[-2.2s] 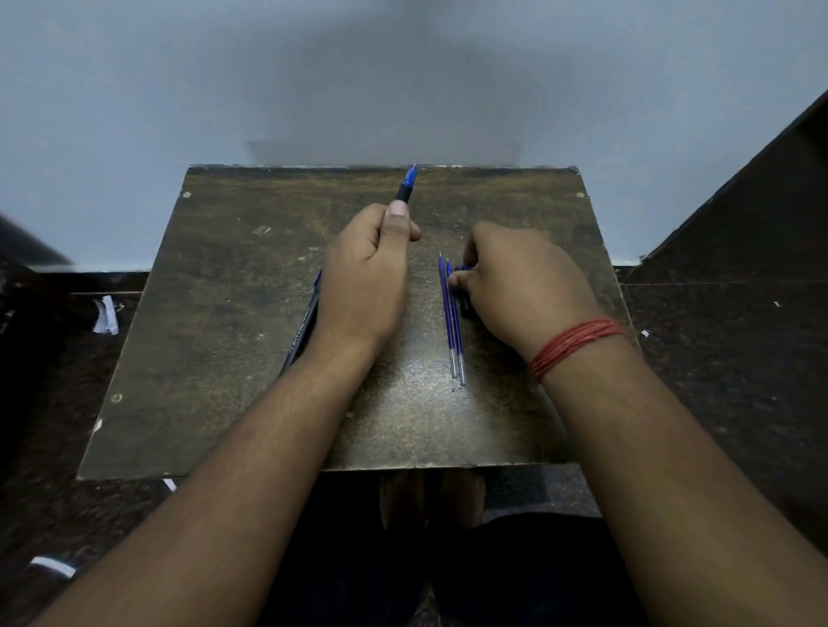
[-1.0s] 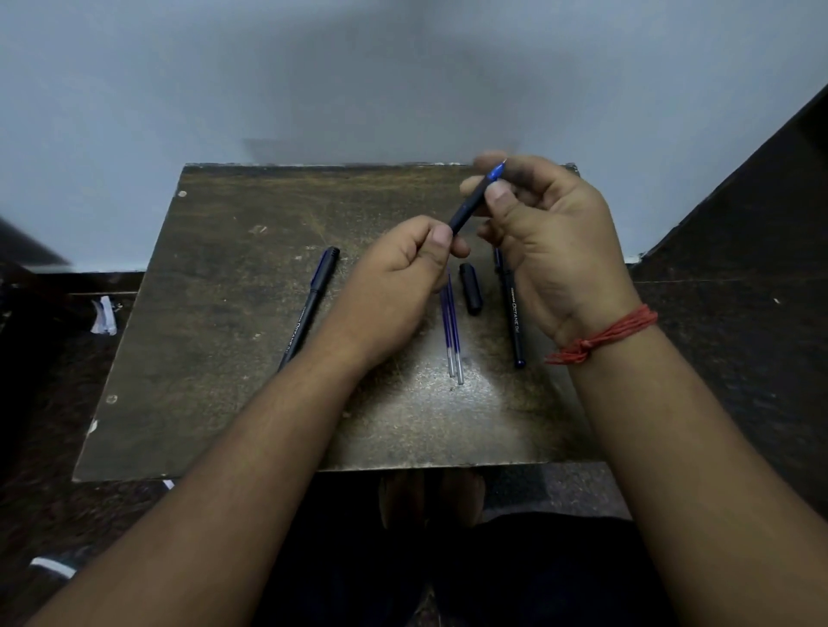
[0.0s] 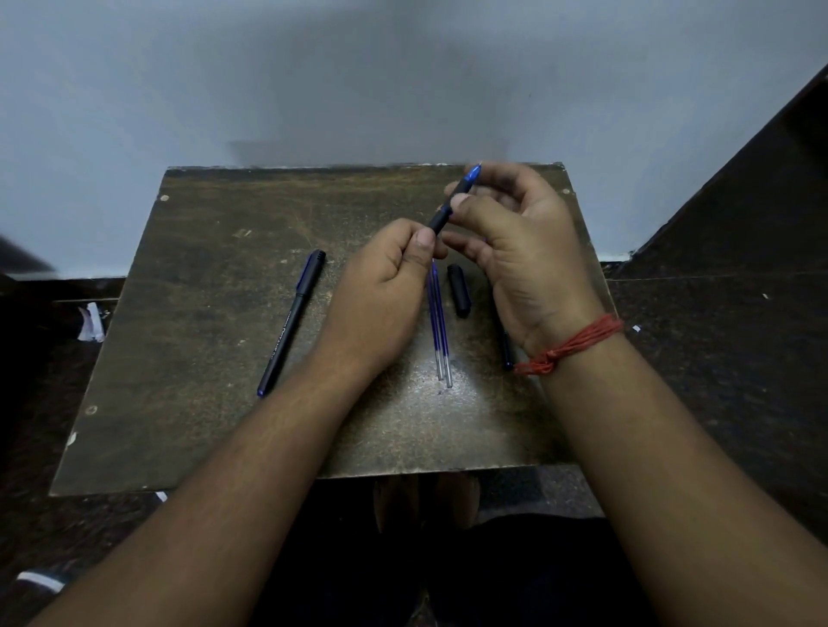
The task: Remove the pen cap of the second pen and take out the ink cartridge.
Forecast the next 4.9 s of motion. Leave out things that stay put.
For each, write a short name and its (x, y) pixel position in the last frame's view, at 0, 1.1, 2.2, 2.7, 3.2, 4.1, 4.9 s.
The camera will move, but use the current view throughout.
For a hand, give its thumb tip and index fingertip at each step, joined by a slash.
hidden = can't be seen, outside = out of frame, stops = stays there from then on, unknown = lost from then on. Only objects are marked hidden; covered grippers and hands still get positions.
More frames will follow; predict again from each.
black pen barrel: (426, 240) (426, 242) (427, 243) (435, 243) (420, 234) (405, 225) (436, 247)
black pen grip with blue tip: (463, 186) (468, 188) (471, 187) (536, 144) (510, 189) (472, 273) (472, 273)
blue ink cartridge: hidden hidden hidden (475, 203) (447, 202) (426, 190) (500, 195)
left hand: (425, 227)/(442, 255) (425, 232)/(444, 257) (426, 230)/(445, 256) (434, 236)/(451, 259) (416, 228)/(434, 253) (399, 217)/(419, 244) (434, 244)/(443, 265)
right hand: (454, 202)/(464, 178) (467, 204)/(465, 182) (455, 193)/(460, 189) (532, 153)/(546, 144) (508, 190)/(523, 184) (472, 195)/(471, 201) (511, 164)/(500, 186)

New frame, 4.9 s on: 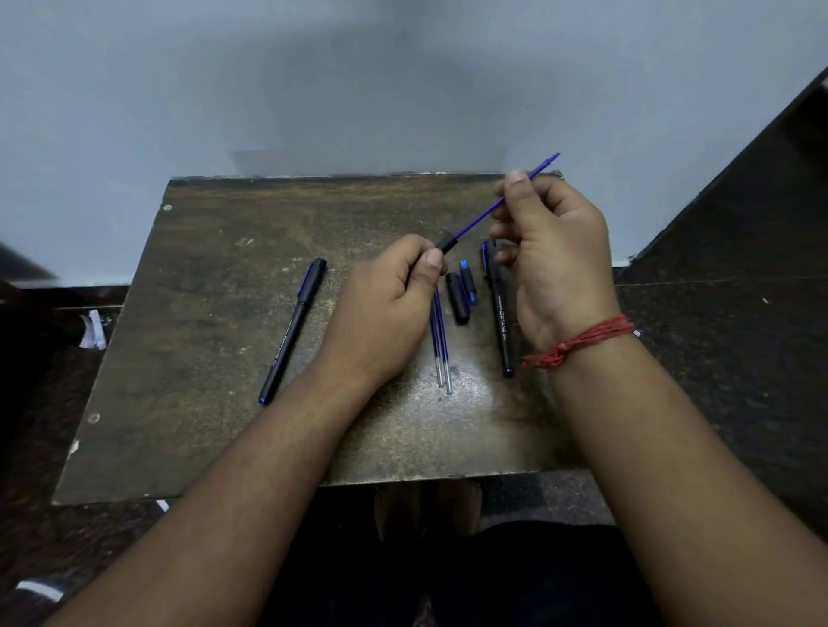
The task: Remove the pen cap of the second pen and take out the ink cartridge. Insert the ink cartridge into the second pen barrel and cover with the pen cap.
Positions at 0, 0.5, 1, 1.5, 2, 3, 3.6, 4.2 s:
black pen barrel: (436, 255) (416, 245) (410, 238) (412, 240) (385, 225) (367, 217) (392, 220) (409, 227)
blue ink cartridge: (498, 204) (535, 217) (542, 267) (529, 294) (526, 288) (518, 274) stops
blue ink cartridge: (442, 331) (442, 331) (442, 331) (442, 331) (442, 331) (429, 325) (440, 276) (486, 227)
left hand: (434, 252)/(443, 273) (417, 240)/(426, 260) (407, 233)/(422, 254) (410, 235)/(422, 258) (383, 224)/(401, 237) (365, 219)/(383, 228) (391, 221)/(412, 230) (406, 229)/(428, 228)
right hand: (509, 173)/(499, 195) (551, 174)/(528, 194) (526, 222)/(540, 230) (512, 252)/(524, 251) (448, 247)/(461, 252) (423, 282)/(432, 286) (438, 247)/(445, 265) (485, 208)/(480, 191)

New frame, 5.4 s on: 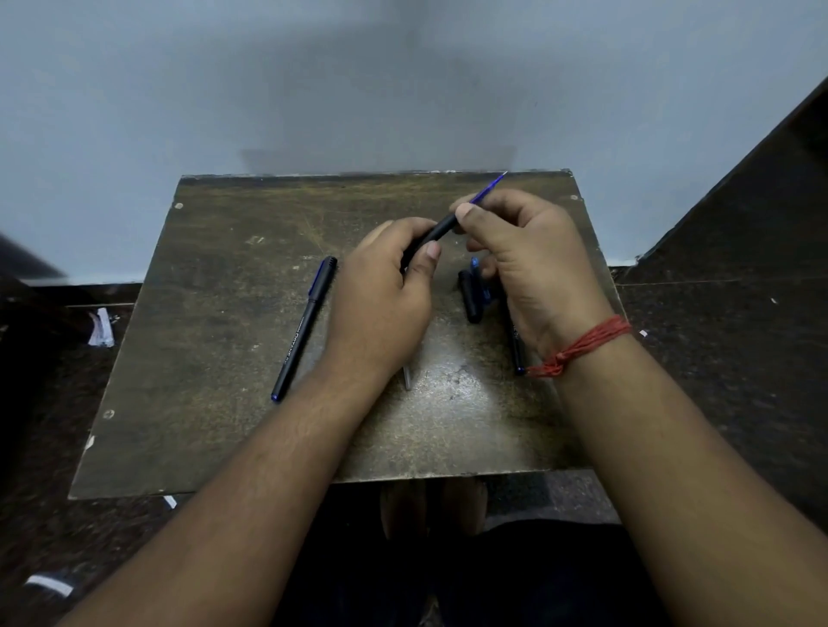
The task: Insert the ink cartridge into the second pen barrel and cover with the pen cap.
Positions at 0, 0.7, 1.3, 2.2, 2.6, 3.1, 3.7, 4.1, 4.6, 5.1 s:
black pen barrel: (424, 242) (411, 230) (408, 228) (428, 241) (432, 244) (429, 245) (428, 242) (429, 240) (435, 242) (436, 243)
black pen grip with blue tip: (479, 275) (479, 275) (470, 265) (536, 173) (531, 177) (482, 205) (476, 199) (473, 194) (477, 198) (479, 198)
blue ink cartridge: (476, 199) (447, 194) (442, 190) (471, 205) (474, 209) hidden hidden hidden hidden hidden
left hand: (433, 241)/(442, 227) (414, 235)/(430, 224) (412, 234)/(426, 229) (430, 245)/(439, 241) (433, 245)/(442, 240) (432, 247)/(444, 243) (433, 244)/(447, 239) (433, 244)/(449, 241) (439, 247)/(453, 247) (441, 246)/(458, 242)
right hand: (459, 208)/(456, 216) (492, 213)/(494, 226) (472, 254)/(490, 264) (535, 179)/(549, 162) (527, 186)/(539, 167) (475, 214)/(479, 196) (481, 193)/(479, 193) (481, 187)/(481, 195) (481, 192)/(476, 187) (491, 186)/(470, 190)

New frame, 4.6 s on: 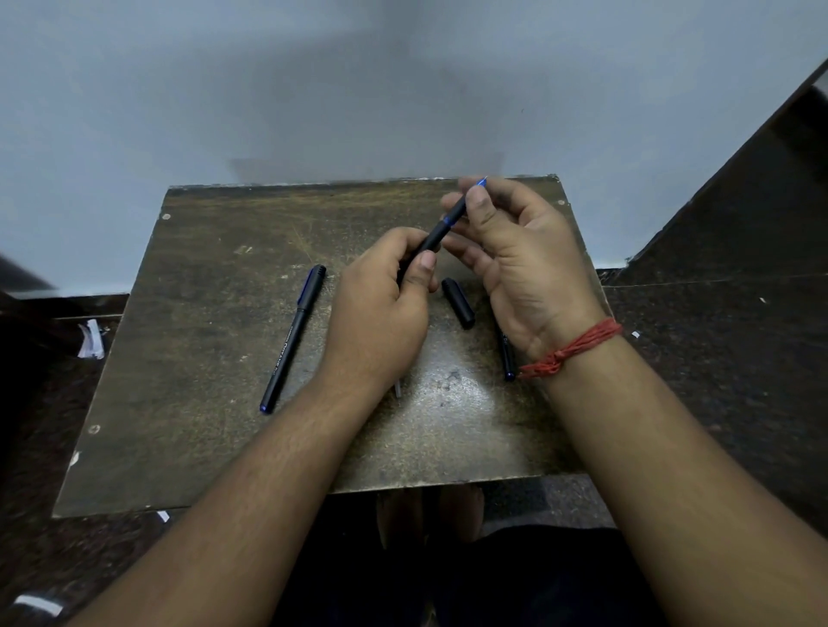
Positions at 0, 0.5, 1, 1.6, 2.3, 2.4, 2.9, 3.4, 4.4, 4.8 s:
black pen barrel: (422, 249) (423, 250) (426, 252) (429, 251) (430, 251) (429, 251) (426, 253) (421, 250) (395, 243) (415, 254)
black pen cap with blue clip: (458, 303) (458, 303) (458, 303) (458, 303) (458, 303) (458, 303) (458, 303) (458, 303) (506, 180) (504, 186)
black pen grip with blue tip: (462, 206) (464, 206) (465, 210) (465, 209) (468, 212) (467, 212) (465, 215) (461, 217) (435, 199) (459, 219)
left hand: (427, 255)/(440, 254) (428, 253)/(445, 249) (432, 255)/(446, 253) (432, 255)/(446, 253) (435, 255)/(453, 253) (434, 254)/(452, 253) (431, 255)/(443, 253) (423, 255)/(433, 256) (401, 247)/(411, 249) (419, 256)/(426, 255)
right hand: (467, 199)/(462, 194) (476, 193)/(455, 197) (475, 193)/(460, 193) (472, 198)/(462, 194) (472, 191)/(471, 202) (475, 189)/(465, 196) (469, 186)/(459, 200) (468, 184)/(460, 202) (526, 175)/(525, 163) (525, 180)/(524, 167)

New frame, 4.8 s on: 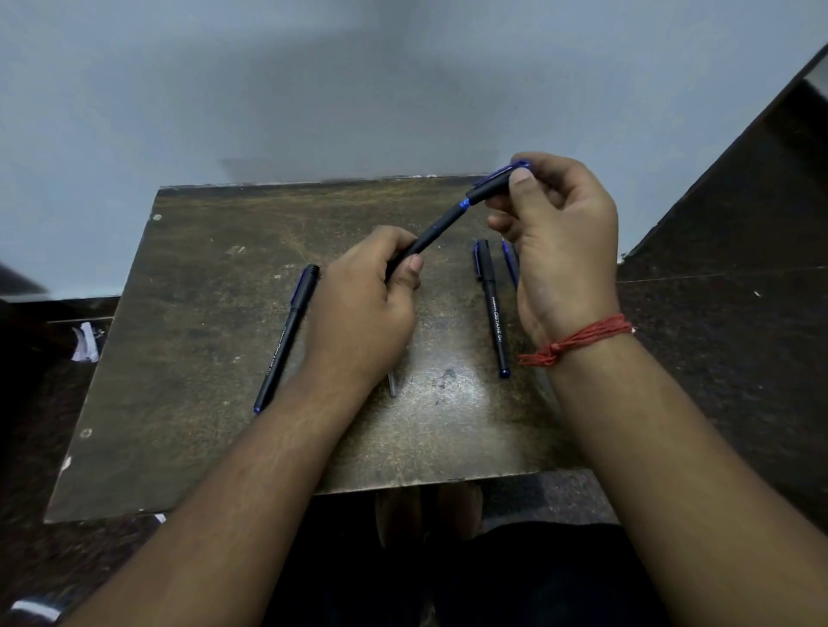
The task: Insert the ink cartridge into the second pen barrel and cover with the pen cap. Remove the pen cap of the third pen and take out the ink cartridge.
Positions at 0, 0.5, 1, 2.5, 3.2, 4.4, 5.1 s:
black pen barrel: (408, 252) (400, 252) (498, 230) (465, 334) stops
black pen cap with blue clip: (497, 182) (446, 200) (482, 178) hidden (453, 272) stops
black pen barrel: (278, 359) (278, 359) (278, 359) (326, 312) (387, 317) (350, 229) (373, 243)
black pen cap with blue clip: (305, 287) (305, 287) (305, 287) (336, 228) (426, 238) (465, 234) (431, 295)
black pen grip with blue tip: hidden hidden hidden hidden hidden (358, 183) (406, 203)
left hand: (412, 255)/(419, 253) (402, 257)/(409, 258) (410, 237)/(409, 240) (329, 205)/(332, 205) (409, 231)/(414, 244) (355, 210)/(377, 217) (376, 231)/(401, 229)
right hand: (518, 177)/(517, 164) (461, 193)/(457, 181) (478, 195)/(481, 169) (413, 235)/(445, 268) (441, 205)/(436, 228) (467, 202)/(463, 198) (437, 199)/(443, 216)

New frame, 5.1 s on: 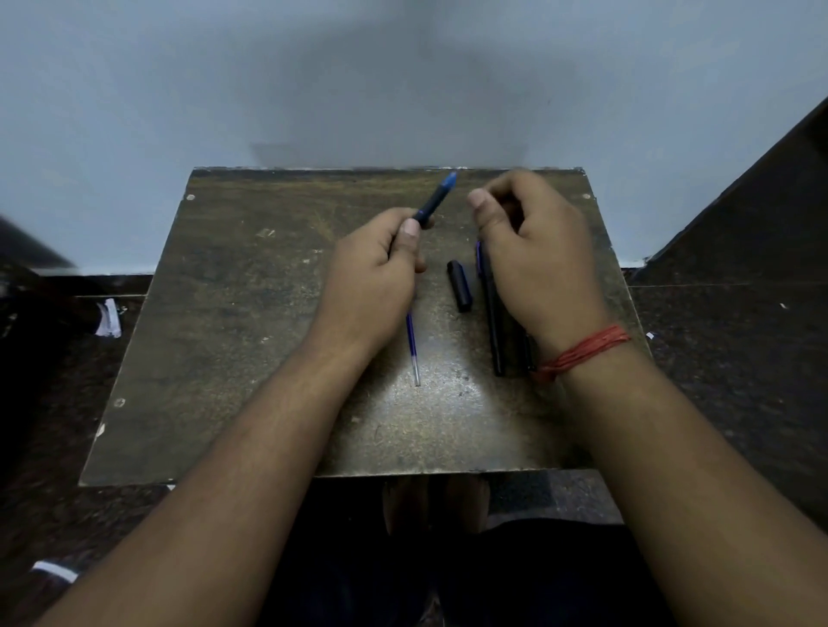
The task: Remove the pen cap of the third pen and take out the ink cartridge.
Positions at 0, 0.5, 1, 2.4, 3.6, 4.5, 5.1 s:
black pen barrel: (410, 230) (448, 245) (442, 244) (441, 241) (444, 240) (443, 241) (346, 194)
black pen grip with blue tip: (440, 193) (488, 222) (487, 211) (483, 207) (484, 209) (567, 167) (467, 248)
thin dark ink cartridge: hidden hidden hidden hidden hidden (493, 207) (362, 139)
left hand: (409, 219)/(433, 219) (449, 232)/(452, 260) (441, 224)/(451, 267) (438, 224)/(455, 262) (438, 225)/(455, 263) (438, 223)/(453, 258) (332, 185)/(366, 211)
right hand: (474, 190)/(477, 207) (474, 202)/(484, 216) (462, 202)/(479, 214) (485, 211)/(478, 193) (485, 219)/(480, 198) (569, 173)/(571, 155) (459, 240)/(472, 235)

